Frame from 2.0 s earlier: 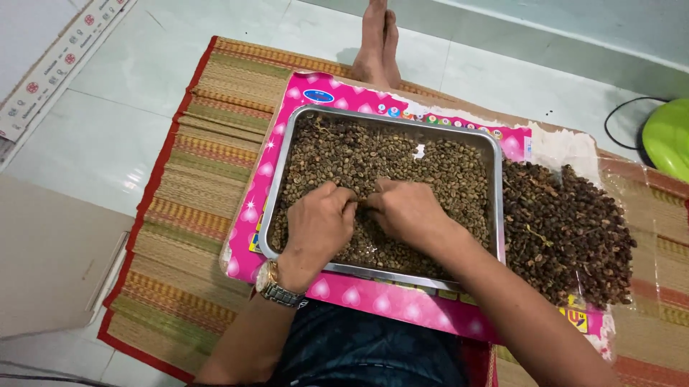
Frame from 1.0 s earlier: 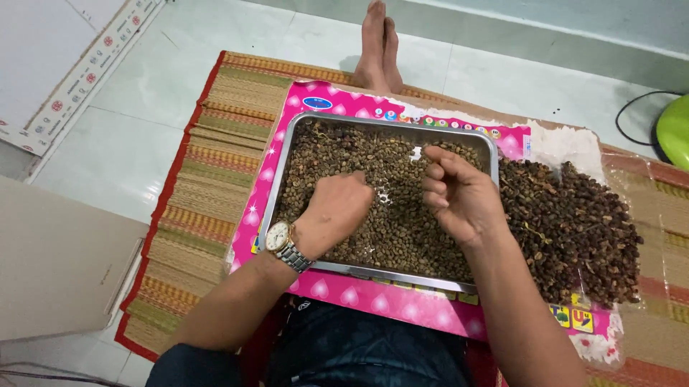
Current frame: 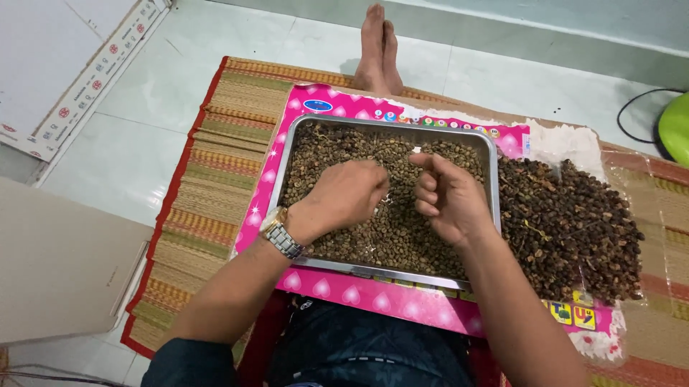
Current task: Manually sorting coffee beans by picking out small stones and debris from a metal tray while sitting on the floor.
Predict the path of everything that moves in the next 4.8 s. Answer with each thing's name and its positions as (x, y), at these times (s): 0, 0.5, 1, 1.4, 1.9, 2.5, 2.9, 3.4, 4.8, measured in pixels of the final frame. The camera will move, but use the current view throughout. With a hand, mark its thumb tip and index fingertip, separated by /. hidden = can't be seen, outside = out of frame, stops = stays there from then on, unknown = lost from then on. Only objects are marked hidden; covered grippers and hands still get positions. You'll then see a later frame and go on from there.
handful of dark bean debris: (441, 188) (445, 189) (448, 189) (440, 191) (413, 203) (443, 188) (440, 189) (432, 191) (481, 176)
left hand: (380, 187)/(378, 192) (394, 184)/(399, 186) (378, 235)/(377, 231) (374, 223)/(373, 225) (387, 197)/(387, 203) (368, 228)/(375, 229) (368, 239)/(372, 240) (375, 207)/(369, 213) (362, 199)/(375, 191)
right hand: (439, 154)/(415, 157) (448, 152)/(426, 161) (452, 149)/(430, 158) (444, 153)/(415, 163) (414, 169)/(391, 190) (451, 152)/(428, 165) (449, 152)/(424, 165) (443, 155)/(416, 168) (497, 137)/(474, 146)

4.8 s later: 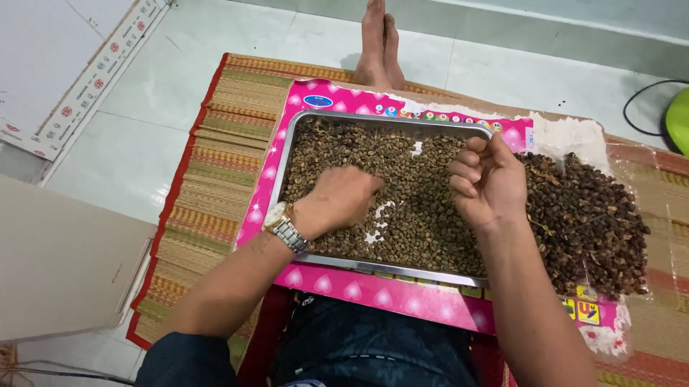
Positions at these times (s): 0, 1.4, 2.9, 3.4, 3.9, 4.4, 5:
handful of dark bean debris: (483, 172) (458, 177) (450, 185) (458, 179) (456, 180) (456, 179) (446, 184)
left hand: (363, 196)/(376, 188) (400, 173)/(402, 179) (429, 158)/(438, 156) (385, 215)/(389, 213) (378, 205)/(382, 206) (377, 208)/(380, 210) (423, 164)/(424, 162)
right hand: (500, 132)/(475, 141) (472, 136)/(442, 152) (460, 143)/(431, 159) (471, 140)/(444, 154) (470, 140)/(442, 154) (471, 140)/(441, 153) (458, 146)/(430, 165)

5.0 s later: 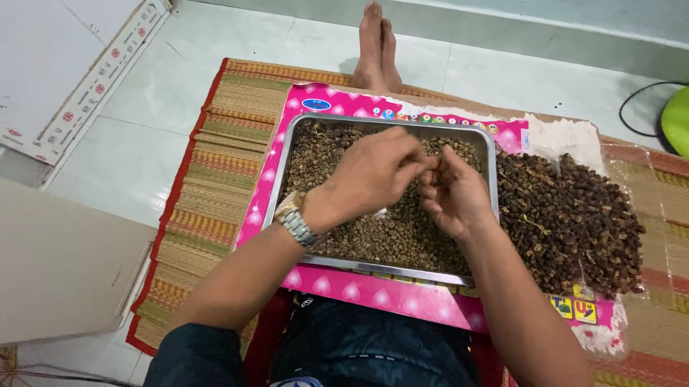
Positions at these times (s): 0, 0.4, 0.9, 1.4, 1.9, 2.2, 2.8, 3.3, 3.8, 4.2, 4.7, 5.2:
handful of dark bean debris: (441, 185) (457, 178) hidden hidden hidden hidden hidden hidden hidden hidden hidden hidden
left hand: (418, 164)/(419, 162) (396, 174)/(402, 173) (388, 201)/(381, 206) (403, 162)/(406, 164) (401, 166)/(399, 164) (392, 172)/(390, 170) (378, 195)/(381, 194) (378, 188)/(375, 194) (420, 178)/(417, 180) (397, 166)/(400, 171) (383, 183)/(380, 181) (402, 179)/(405, 184)
right hand: (453, 147)/(426, 166) (465, 141)/(445, 155) (446, 149)/(431, 175) (446, 147)/(417, 170) (569, 137)/(544, 173) (575, 151)/(560, 163) (440, 183)/(435, 173) (423, 182)/(422, 174) (462, 158)/(426, 163) (484, 153)/(448, 153) (471, 153)/(439, 156) (451, 160)/(423, 173)

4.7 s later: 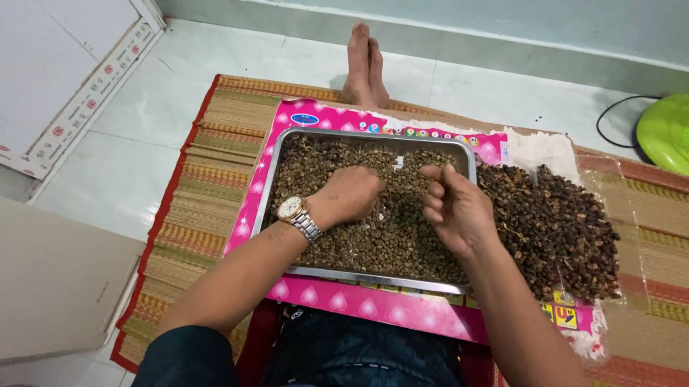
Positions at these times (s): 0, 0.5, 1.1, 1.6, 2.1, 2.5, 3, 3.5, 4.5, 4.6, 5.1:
left hand: (372, 195)/(368, 193) (389, 191)/(391, 195) (366, 221)/(366, 222) (359, 213)/(363, 217) (422, 198)/(431, 176) (376, 222)/(378, 211) (360, 239)/(360, 232) (358, 249)/(361, 240) (363, 194)/(363, 204) (374, 192)/(376, 201) (382, 199)/(381, 200)
right hand: (454, 165)/(424, 169) (436, 172)/(409, 185) (449, 169)/(423, 182) (452, 170)/(422, 182) (445, 173)/(421, 187) (588, 166)/(551, 177) (404, 190)/(391, 182) (400, 207)/(402, 208) (434, 184)/(435, 181) (447, 171)/(449, 167) (471, 154)/(458, 158)

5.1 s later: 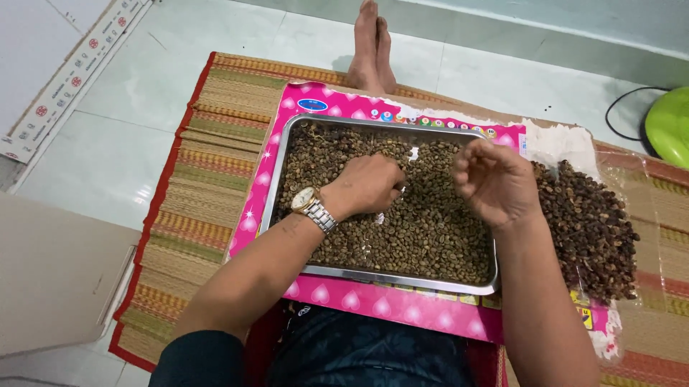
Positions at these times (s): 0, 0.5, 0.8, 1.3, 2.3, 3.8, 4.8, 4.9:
left hand: (391, 191)/(390, 192) (384, 145)/(384, 145) (392, 169)/(397, 170) (395, 182)/(399, 177) (376, 171)/(385, 173) (374, 164)/(371, 172) (405, 166)/(414, 171) (387, 152)/(399, 150)
right hand: (488, 146)/(474, 150) (429, 171)/(425, 170) (421, 185)/(416, 178) (436, 165)/(430, 157) (434, 167)/(426, 154) (439, 163)/(431, 149) stops

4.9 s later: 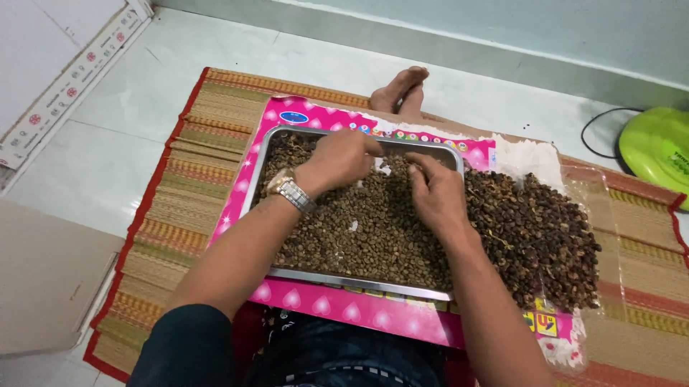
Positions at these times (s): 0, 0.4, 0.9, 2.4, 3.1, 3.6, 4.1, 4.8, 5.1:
left hand: (366, 159)/(377, 158) (361, 175)/(364, 176) (354, 167)/(362, 167) (368, 167)/(368, 168) (349, 170)/(353, 171) (371, 167)/(370, 173) (365, 185)/(370, 189) (362, 173)/(365, 175) (353, 176)/(358, 178)
right hand: (413, 171)/(406, 155) (414, 173)/(405, 158) (414, 173)/(405, 158) (411, 178)/(401, 163) (413, 176)/(401, 163) (404, 183)/(395, 172) (390, 210)/(384, 206) (394, 194)/(388, 188) (394, 196)/(389, 190)

